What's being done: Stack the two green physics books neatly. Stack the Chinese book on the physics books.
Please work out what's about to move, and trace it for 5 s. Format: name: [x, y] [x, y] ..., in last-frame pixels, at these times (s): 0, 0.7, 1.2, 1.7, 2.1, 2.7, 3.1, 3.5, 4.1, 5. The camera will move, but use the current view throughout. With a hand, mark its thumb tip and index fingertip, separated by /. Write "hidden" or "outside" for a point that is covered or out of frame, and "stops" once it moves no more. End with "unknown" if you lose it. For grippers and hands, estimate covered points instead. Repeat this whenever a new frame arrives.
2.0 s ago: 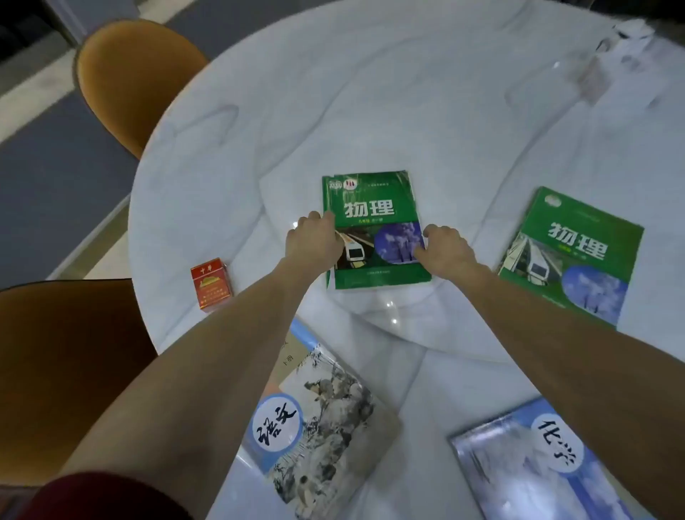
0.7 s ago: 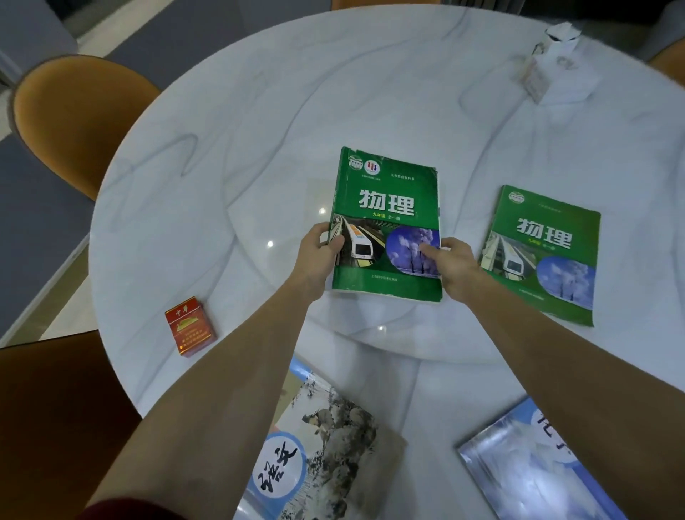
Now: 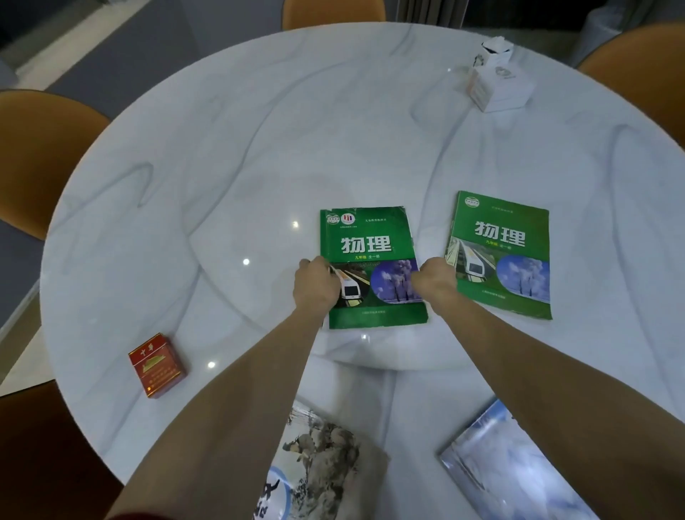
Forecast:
green physics textbook: [500, 252] [503, 251] [503, 252] [482, 227] [390, 243] [370, 264] [374, 264] stops
Chinese textbook with ink painting cover: [317, 470] [317, 470] [317, 470] [317, 470] [317, 470] [317, 470] [317, 470] [317, 470] [301, 422] [290, 362]
left hand: [327, 274]/[326, 269] [450, 243]/[438, 230] [466, 250]/[460, 242] [430, 240]/[420, 225] [344, 258]/[337, 247] [329, 276]/[319, 280] [325, 286]/[314, 282] [236, 387]/[232, 369] outside [228, 434]/[203, 404]
right hand: [419, 275]/[419, 282] [533, 259]/[546, 257] [542, 265]/[548, 266] [520, 243]/[521, 237] [432, 253]/[430, 244] [420, 268]/[416, 269] [418, 265]/[420, 260] [321, 358]/[316, 346] [317, 436]/[332, 436] [344, 365]/[338, 367]

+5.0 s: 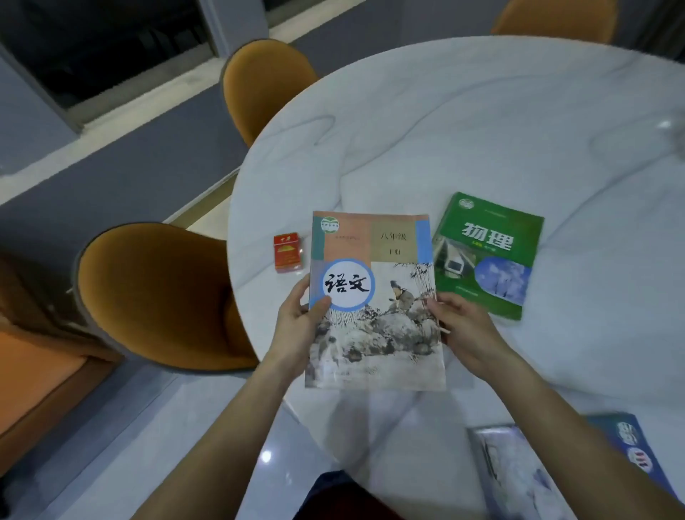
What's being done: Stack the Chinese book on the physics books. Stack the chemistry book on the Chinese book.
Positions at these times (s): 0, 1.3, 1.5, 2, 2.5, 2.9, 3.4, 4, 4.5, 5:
Chinese textbook with ink painting cover: [374, 300] [485, 253] [490, 252] [484, 254] [484, 254] [484, 254] [484, 254] [484, 254] hidden hidden
blue chemistry textbook: [541, 477] [541, 477] [541, 477] [541, 477] [551, 491] [562, 504] [603, 403] [508, 250] [485, 259] [482, 258]
left hand: [328, 299]/[321, 273] [450, 239]/[437, 239] [455, 240]/[444, 232] [552, 345]/[557, 336] [554, 438]/[554, 421] [564, 459]/[591, 450] [565, 358]/[590, 339] [471, 229]/[471, 215] [448, 240]/[443, 234] [446, 237]/[446, 231]
right hand: [426, 303]/[421, 300] [532, 266]/[527, 283] [534, 274]/[533, 289] [627, 417]/[614, 425] outside outside [682, 482]/[675, 470] [564, 261]/[563, 259] [537, 270]/[535, 281] [535, 270]/[534, 274]

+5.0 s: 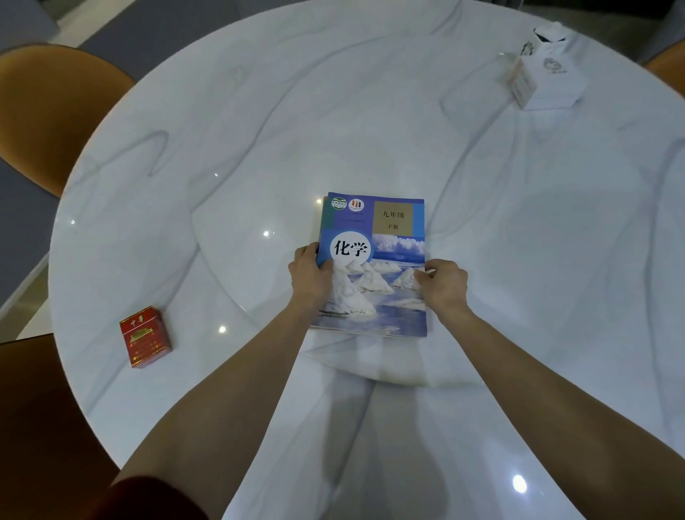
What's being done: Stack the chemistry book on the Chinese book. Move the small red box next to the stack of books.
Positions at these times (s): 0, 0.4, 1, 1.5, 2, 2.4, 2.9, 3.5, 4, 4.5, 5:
small red box: [144, 337] [144, 337] [144, 337] [144, 337] [152, 336] [161, 330] [255, 300] [525, 336] [640, 368] [637, 353] [637, 351]
left hand: [325, 261]/[325, 251] [315, 275]/[319, 270] [273, 303]/[267, 281] [133, 339]/[124, 308] [152, 362]/[131, 321] [163, 361]/[143, 317] [262, 335]/[252, 280] [537, 380]/[537, 317] [646, 403]/[646, 350] [653, 381]/[646, 335] [660, 380]/[655, 341]
right hand: [422, 268]/[424, 271] [420, 264]/[425, 262] [411, 267]/[417, 260] [195, 288]/[203, 277] [147, 334]/[156, 321] [167, 330]/[159, 321] [278, 300]/[271, 287] [571, 350]/[558, 334] [682, 391]/[661, 379] [675, 370]/[655, 356] [671, 363]/[657, 350]

